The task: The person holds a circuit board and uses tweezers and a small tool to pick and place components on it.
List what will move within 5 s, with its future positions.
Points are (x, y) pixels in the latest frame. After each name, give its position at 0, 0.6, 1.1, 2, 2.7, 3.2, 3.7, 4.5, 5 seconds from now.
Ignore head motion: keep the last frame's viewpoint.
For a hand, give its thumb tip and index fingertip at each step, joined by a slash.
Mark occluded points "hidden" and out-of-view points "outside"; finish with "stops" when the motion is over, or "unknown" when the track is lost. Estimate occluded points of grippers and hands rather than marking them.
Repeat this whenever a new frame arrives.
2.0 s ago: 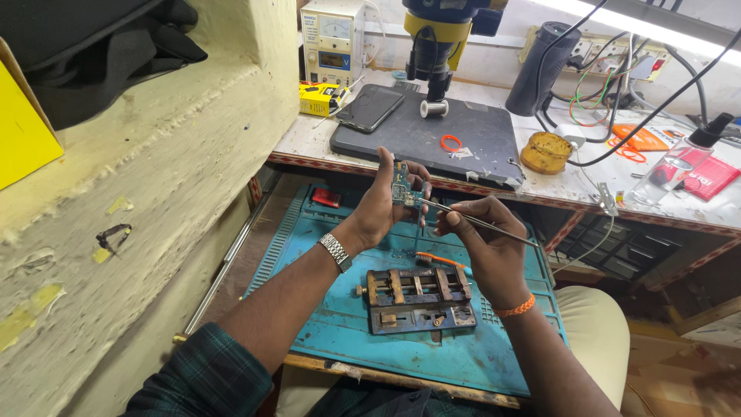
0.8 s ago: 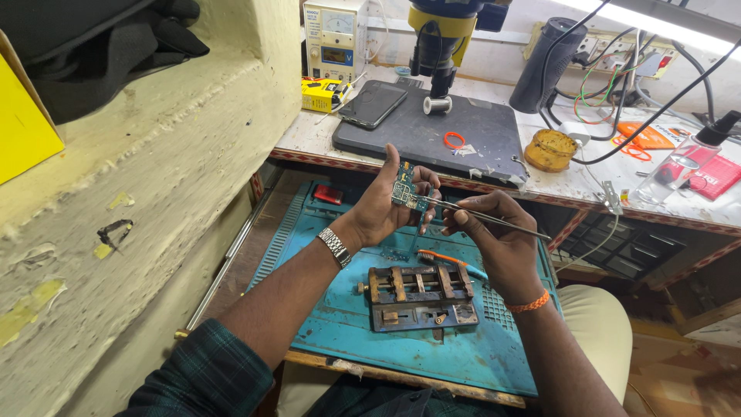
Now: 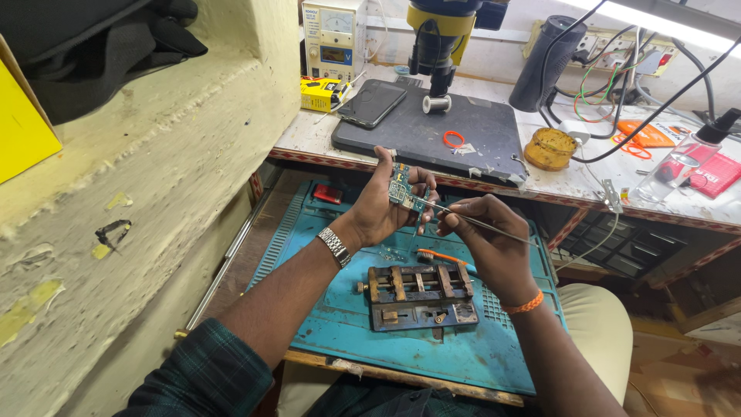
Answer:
green circuit board: (404, 195) (404, 195) (412, 201) (414, 197) (429, 194) (438, 191) (438, 194) (437, 188) (437, 186)
metal tweezers: (475, 221) (466, 230) (490, 212) (484, 214) (497, 210) (511, 207) stops
left hand: (375, 144)/(430, 187) (379, 144)/(429, 186) (395, 152)/(438, 196) (396, 155)/(437, 191) (414, 165)/(430, 174) (430, 186)/(427, 163) (420, 169)/(425, 164) (430, 195)/(434, 174) (416, 169)/(426, 174)
right hand: (450, 221)/(453, 214) (440, 221)/(449, 221) (471, 203)/(471, 210) (477, 205)/(472, 207) (490, 198)/(486, 204) (498, 193)/(498, 197) (491, 195)/(492, 202) (482, 200)/(485, 204) (488, 199)/(490, 203)

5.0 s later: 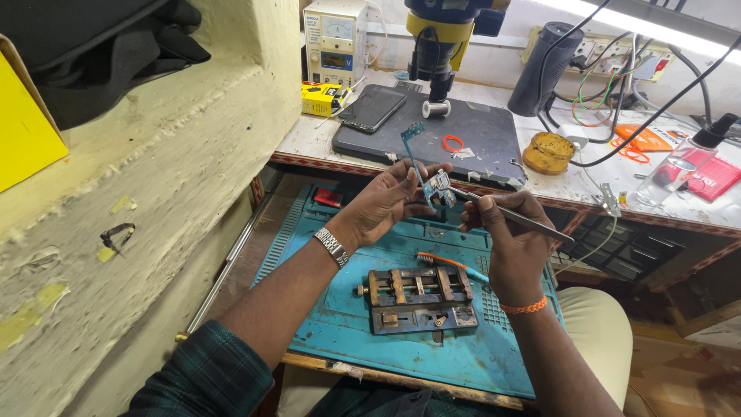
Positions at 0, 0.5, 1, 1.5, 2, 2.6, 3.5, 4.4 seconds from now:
green circuit board: (437, 189) (435, 186) (437, 223) (459, 287) (458, 289) (456, 209) (425, 188) (426, 189)
metal tweezers: (507, 214) (507, 214) (496, 215) (490, 217) (503, 212) (527, 209) (480, 224) (501, 209)
left hand: (415, 172)/(425, 176) (411, 167)/(414, 155) (431, 193)/(432, 174) (437, 268)/(450, 228) (443, 321)/(464, 268) (442, 210)/(446, 200) (409, 165)/(448, 185) (412, 166)/(452, 190)
right hand: (487, 202)/(489, 206) (486, 200)/(492, 206) (474, 203)/(477, 211) (469, 205)/(473, 213) (487, 199)/(488, 202) (508, 195)/(516, 193) (453, 215)/(460, 208) (486, 197)/(482, 200)

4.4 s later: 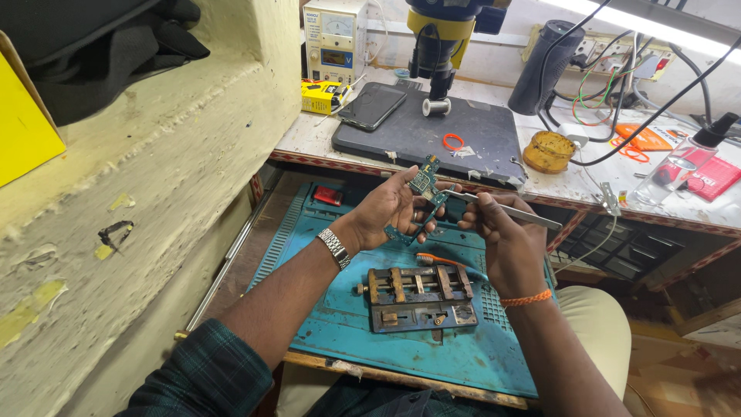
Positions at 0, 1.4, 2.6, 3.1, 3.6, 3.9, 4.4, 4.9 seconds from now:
metal tweezers: (501, 208) (488, 215) (486, 210) (493, 209) (495, 211) (494, 211) (490, 216) (498, 209)
right hand: (487, 196)/(482, 199) (465, 210)/(469, 203) (488, 202)/(481, 203) (491, 198)/(485, 200) (472, 205)/(471, 199) (472, 207)/(472, 199) (467, 209)/(467, 203) (487, 200)/(483, 199)

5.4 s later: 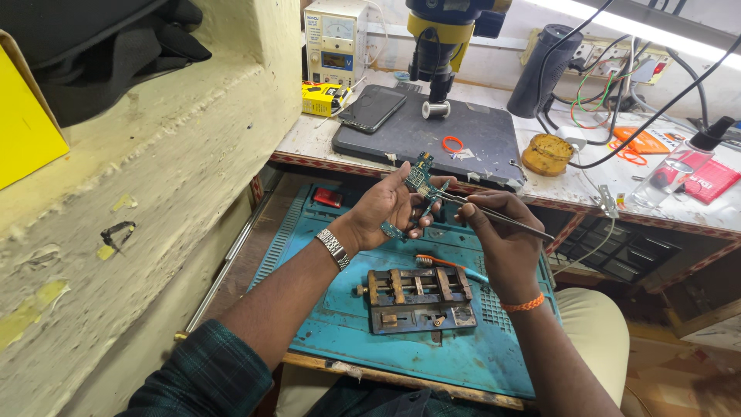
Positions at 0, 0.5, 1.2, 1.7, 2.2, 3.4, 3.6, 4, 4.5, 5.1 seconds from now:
right hand: (467, 209)/(470, 201) (464, 212)/(468, 202) (487, 199)/(485, 199) (471, 208)/(473, 200) (456, 215)/(461, 209) (480, 203)/(481, 205) (482, 202)/(483, 203) (484, 202)/(481, 203) (473, 207)/(475, 202) (462, 213)/(467, 204)

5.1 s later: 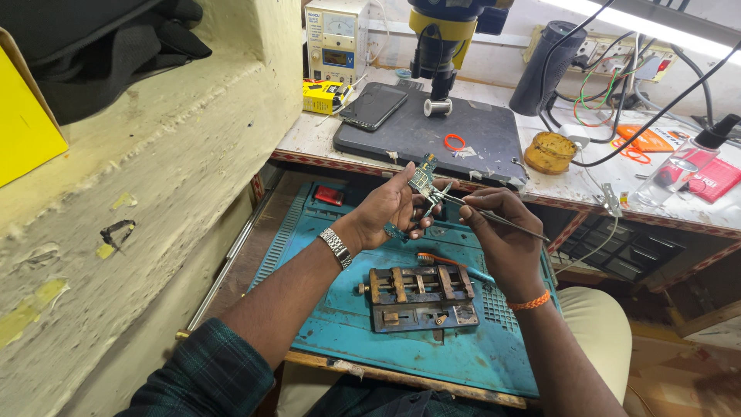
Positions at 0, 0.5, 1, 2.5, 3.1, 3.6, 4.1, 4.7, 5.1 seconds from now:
right hand: (464, 211)/(469, 203) (488, 199)/(488, 198) (467, 210)/(472, 201) stops

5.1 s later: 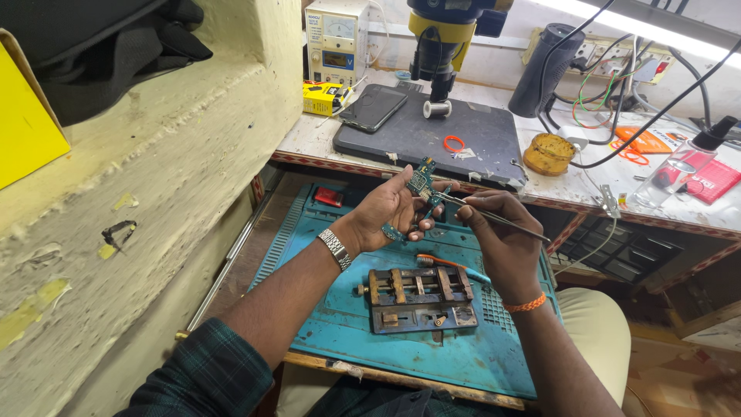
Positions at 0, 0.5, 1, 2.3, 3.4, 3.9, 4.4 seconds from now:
right hand: (465, 212)/(469, 203) (478, 204)/(480, 203) (493, 198)/(491, 202) (488, 200)/(488, 202) (470, 209)/(475, 204) (460, 213)/(465, 211) (487, 202)/(486, 204)

